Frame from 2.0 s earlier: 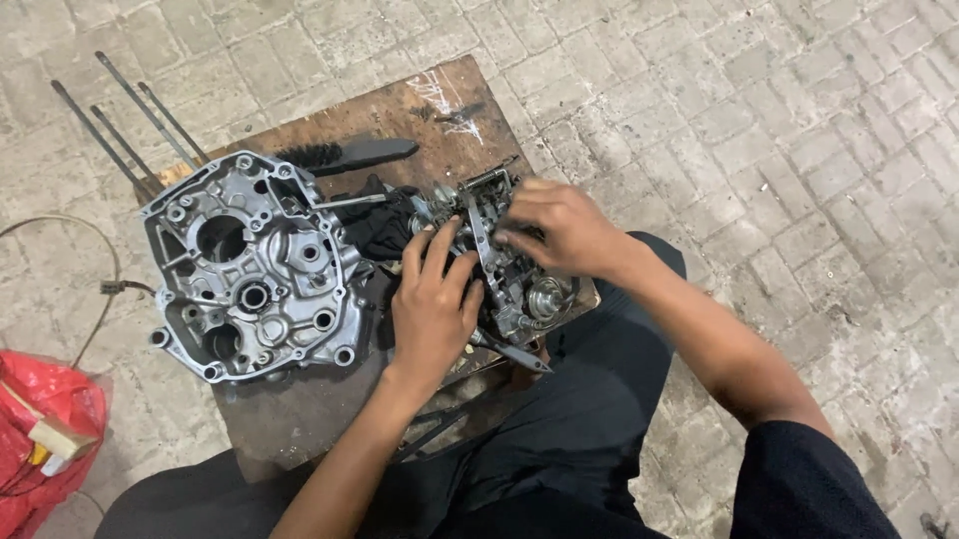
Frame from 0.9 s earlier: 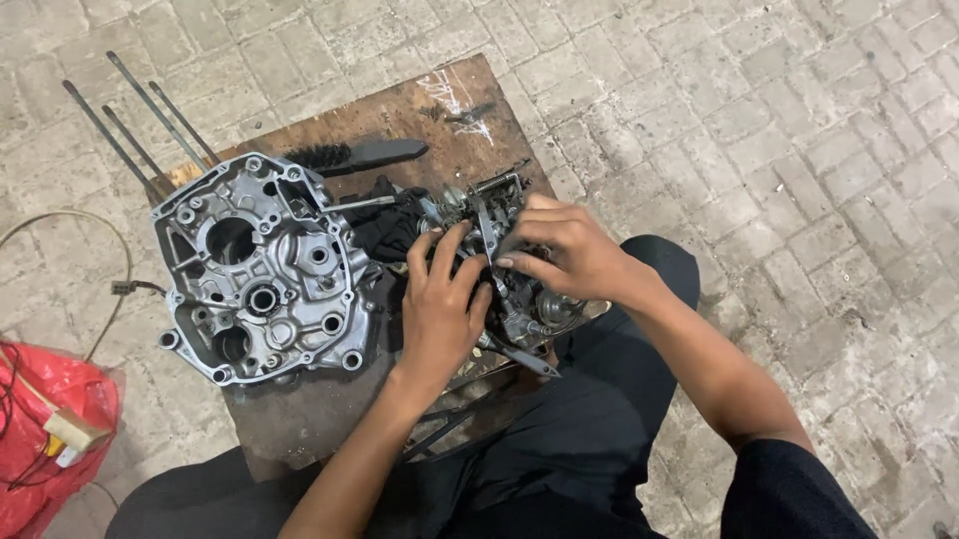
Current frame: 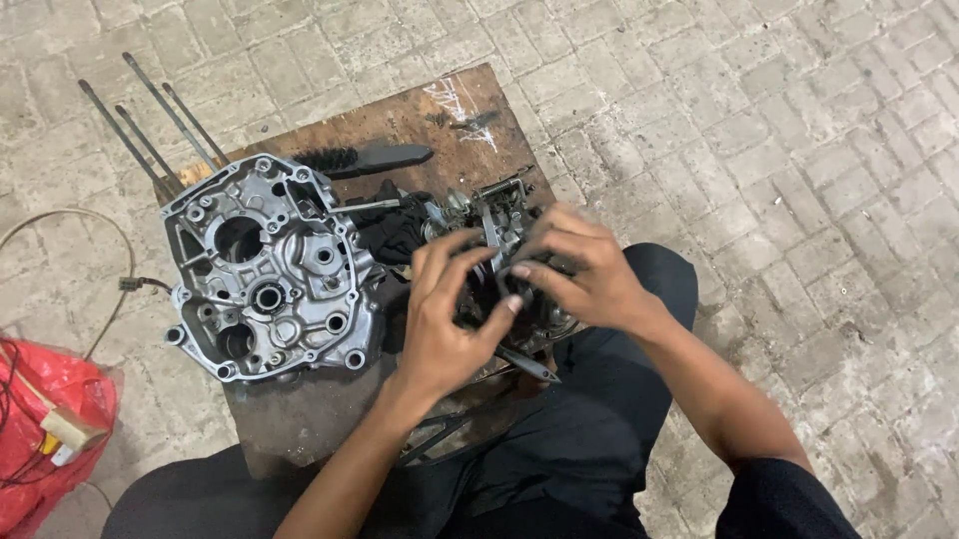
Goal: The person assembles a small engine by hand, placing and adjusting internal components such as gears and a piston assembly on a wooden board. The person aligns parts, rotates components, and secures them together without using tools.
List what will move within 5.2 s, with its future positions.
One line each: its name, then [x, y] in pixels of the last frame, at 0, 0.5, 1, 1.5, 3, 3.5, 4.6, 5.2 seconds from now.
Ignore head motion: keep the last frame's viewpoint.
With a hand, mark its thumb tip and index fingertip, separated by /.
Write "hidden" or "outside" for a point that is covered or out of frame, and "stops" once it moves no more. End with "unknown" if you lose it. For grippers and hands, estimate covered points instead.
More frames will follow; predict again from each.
small gray piece of sandpaper: [509, 275] [497, 268] [491, 271] [495, 267] [489, 276] [493, 277] [479, 232] [483, 240]
left hand: [512, 299]/[500, 251] [479, 275]/[484, 272] [471, 278]/[478, 277] [476, 278]/[479, 274] [475, 293]/[479, 291] [479, 292]/[484, 290] [466, 241]/[465, 239] [467, 253]/[469, 252]
right hand: [514, 266]/[518, 262] [513, 261]/[521, 261] [508, 264]/[513, 264] [509, 268]/[512, 265] [506, 266]/[515, 266] [507, 267]/[510, 265] [497, 228]/[501, 233] [498, 242]/[500, 243]

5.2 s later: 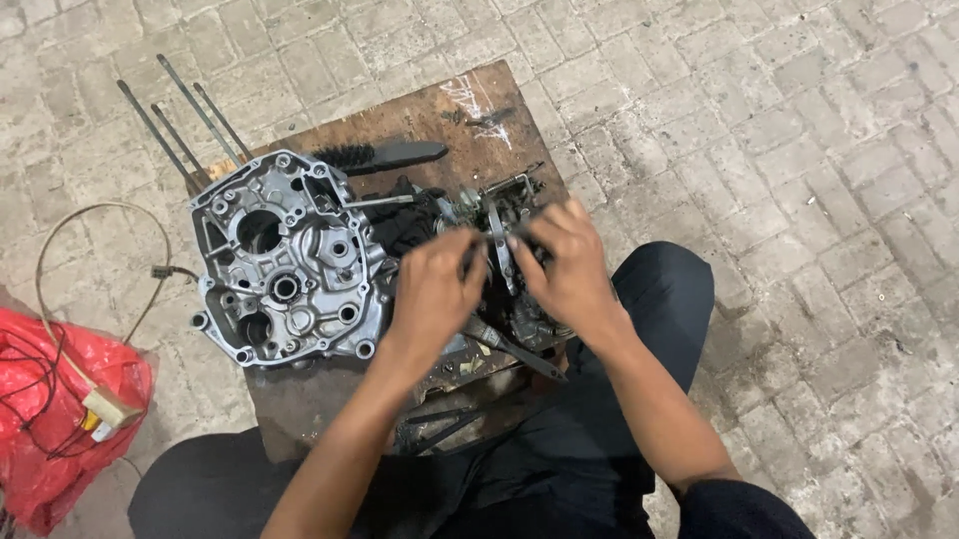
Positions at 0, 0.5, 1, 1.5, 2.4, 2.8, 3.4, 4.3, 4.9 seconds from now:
metal carburetor assembly: [505, 255] [505, 255] [505, 255] [505, 255] [505, 255] [505, 255] [505, 255] [509, 275] [506, 266]
small gray piece of sandpaper: [499, 237] [501, 223] [499, 216] [497, 219] [511, 272] [511, 251] [518, 256] [511, 253] [506, 246]
left hand: [483, 249]/[485, 249] [480, 238]/[485, 237] [478, 226]/[480, 220] [476, 230]/[481, 226] [493, 275]/[497, 274] [492, 258]/[497, 255] [513, 273]/[514, 273] [527, 305]/[507, 269] [519, 296]/[507, 255]
right hand: [513, 239]/[516, 240] [515, 225]/[516, 227] [513, 217]/[517, 216] [511, 223]/[517, 224] [527, 268]/[521, 266] [523, 286]/[528, 283] [519, 233]/[521, 226] [518, 250]/[514, 256] [510, 238]/[507, 243]

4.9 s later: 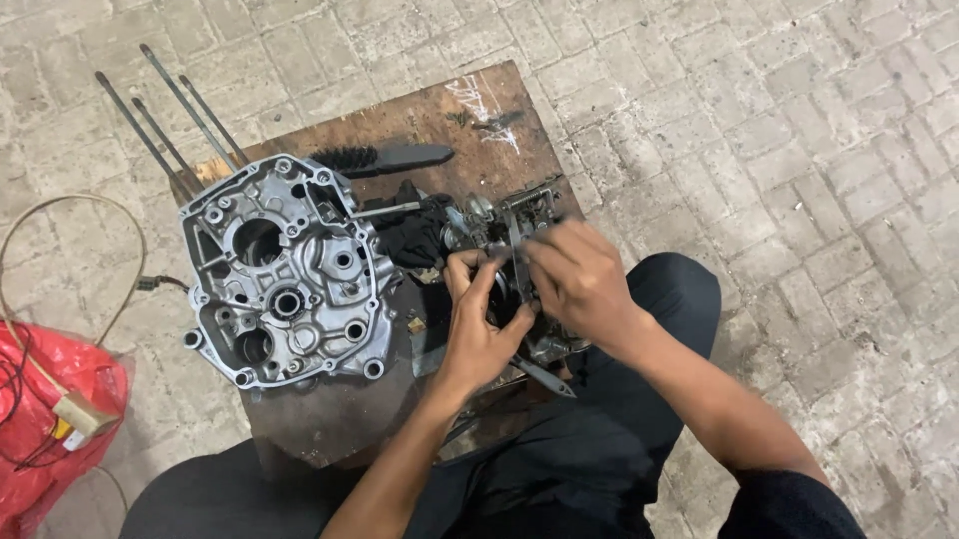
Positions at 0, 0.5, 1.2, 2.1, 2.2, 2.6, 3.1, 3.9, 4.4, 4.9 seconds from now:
small gray piece of sandpaper: [520, 252] [526, 253] [526, 248] [529, 246] [531, 241] [535, 256] [538, 261] [539, 248] [539, 236] [530, 241]
right hand: [525, 243]/[522, 248] [534, 247]/[530, 249] [531, 246]/[527, 245] [532, 247]/[530, 243] [535, 243]/[533, 239] [540, 256]/[536, 258] [546, 261]/[541, 264] [549, 257]/[539, 250] [545, 241]/[538, 241] [535, 250]/[531, 244]

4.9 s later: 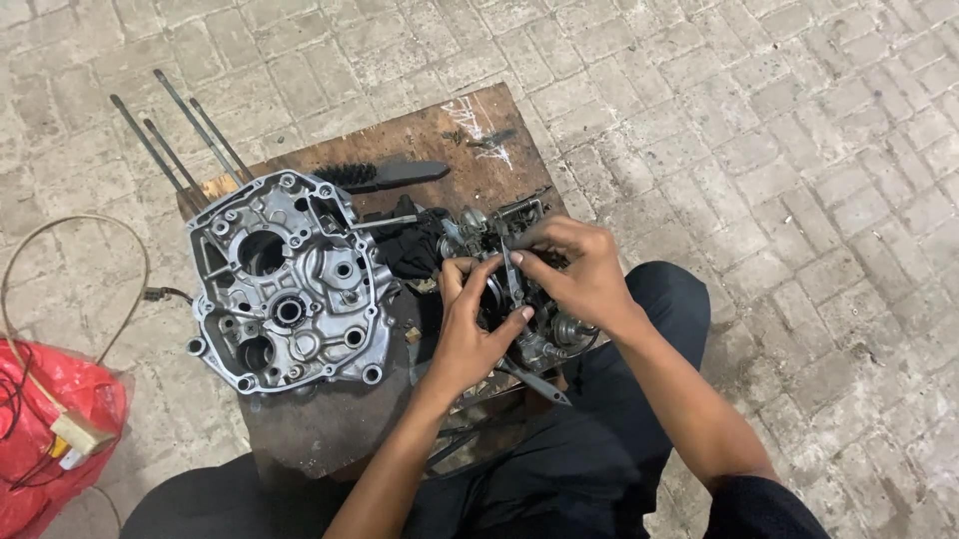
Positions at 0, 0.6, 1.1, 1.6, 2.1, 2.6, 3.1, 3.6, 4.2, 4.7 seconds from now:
small gray piece of sandpaper: [515, 247] [520, 256] [517, 263] [519, 251] [530, 267] [528, 277] [530, 274] [527, 286] [529, 295] [532, 293]
left hand: [528, 306]/[507, 257] [523, 301]/[510, 255] [523, 303]/[507, 256] [524, 303]/[506, 257] [520, 290]/[503, 255] [509, 287]/[520, 280] [507, 288]/[519, 281] [513, 294]/[515, 298] [519, 300]/[511, 324] [527, 305]/[515, 312]
right hand: [521, 256]/[517, 250] [520, 255]/[513, 255] [525, 260]/[511, 261] [526, 267]/[518, 253] [530, 285]/[528, 270] [535, 285]/[527, 283] [529, 284]/[529, 291] [533, 299]/[530, 300] [531, 303]/[521, 306] [537, 306]/[527, 295]

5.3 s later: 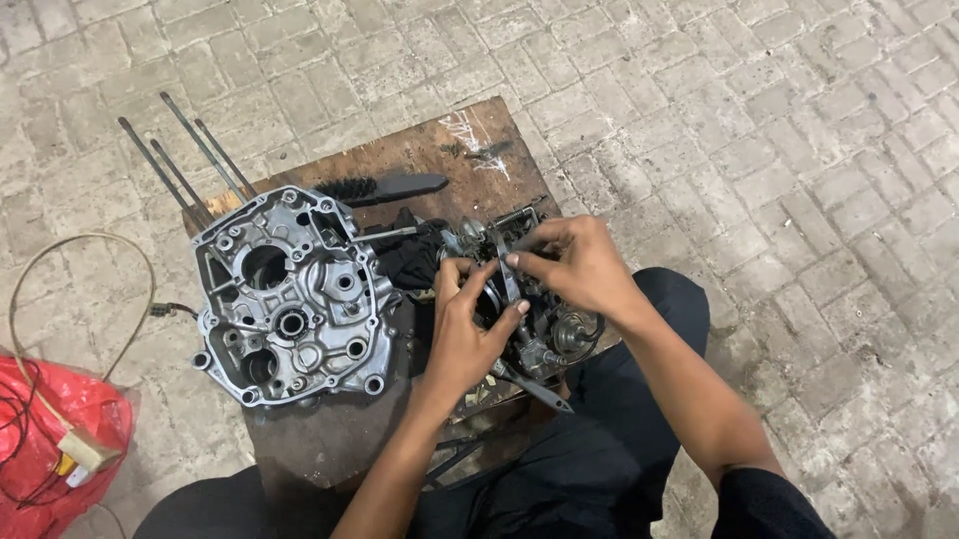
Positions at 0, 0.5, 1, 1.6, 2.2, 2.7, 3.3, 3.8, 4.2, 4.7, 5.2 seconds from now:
metal carburetor assembly: [517, 290] [506, 289] [510, 297] [517, 302] [523, 304] [512, 296] [516, 273] [489, 251] [459, 244] [461, 244] [515, 244]
small gray piece of sandpaper: [512, 250] [513, 277] [516, 271] [606, 262] [672, 291] [616, 235] [564, 231] [549, 225] [529, 210] [515, 212] [578, 208]
left hand: [524, 301]/[501, 264] [513, 307]/[501, 264] [513, 310]/[502, 269] [519, 307]/[502, 277] [550, 353]/[522, 327] [584, 358]/[573, 332] [586, 344]/[567, 330] [540, 318]/[513, 297] [467, 285]/[451, 280] [478, 279]/[448, 274] [518, 264]/[496, 283]
right hand: [520, 261]/[517, 260] [505, 282]/[515, 275] [513, 274]/[522, 278] [593, 272]/[592, 265] [677, 296]/[665, 289] [613, 244]/[606, 245] [566, 236]/[559, 243] [547, 232]/[542, 235] [518, 220]/[516, 221] [511, 215]/[503, 217] [574, 210]/[565, 214]

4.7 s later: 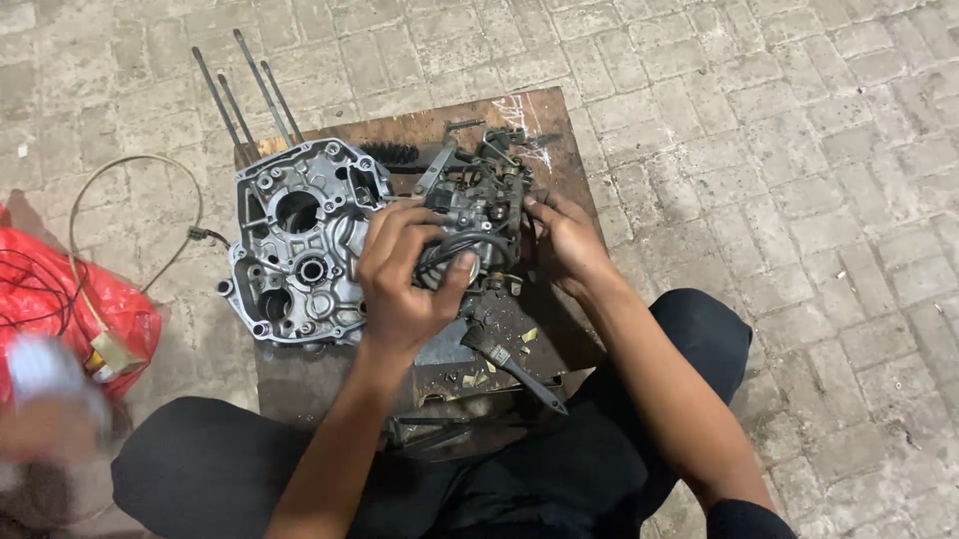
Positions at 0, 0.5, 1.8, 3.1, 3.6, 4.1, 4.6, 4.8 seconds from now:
metal carburetor assembly: [472, 217] [522, 226] [517, 264] [520, 240] stops
small gray piece of sandpaper: [536, 196] [598, 202] [579, 224] [575, 228] [564, 258] [583, 201] [584, 200] [585, 221]
left hand: [473, 250]/[449, 242] [507, 240]/[487, 257] [476, 307]/[454, 260] [515, 299]/[515, 242] [507, 300]/[515, 244] stops
right hand: [531, 199]/[524, 200] [593, 204]/[585, 206] [572, 232]/[569, 231] [560, 235]/[574, 244] [561, 267]/[572, 269] [576, 203]/[585, 212] [576, 206]/[578, 202] [583, 227]/[580, 225]

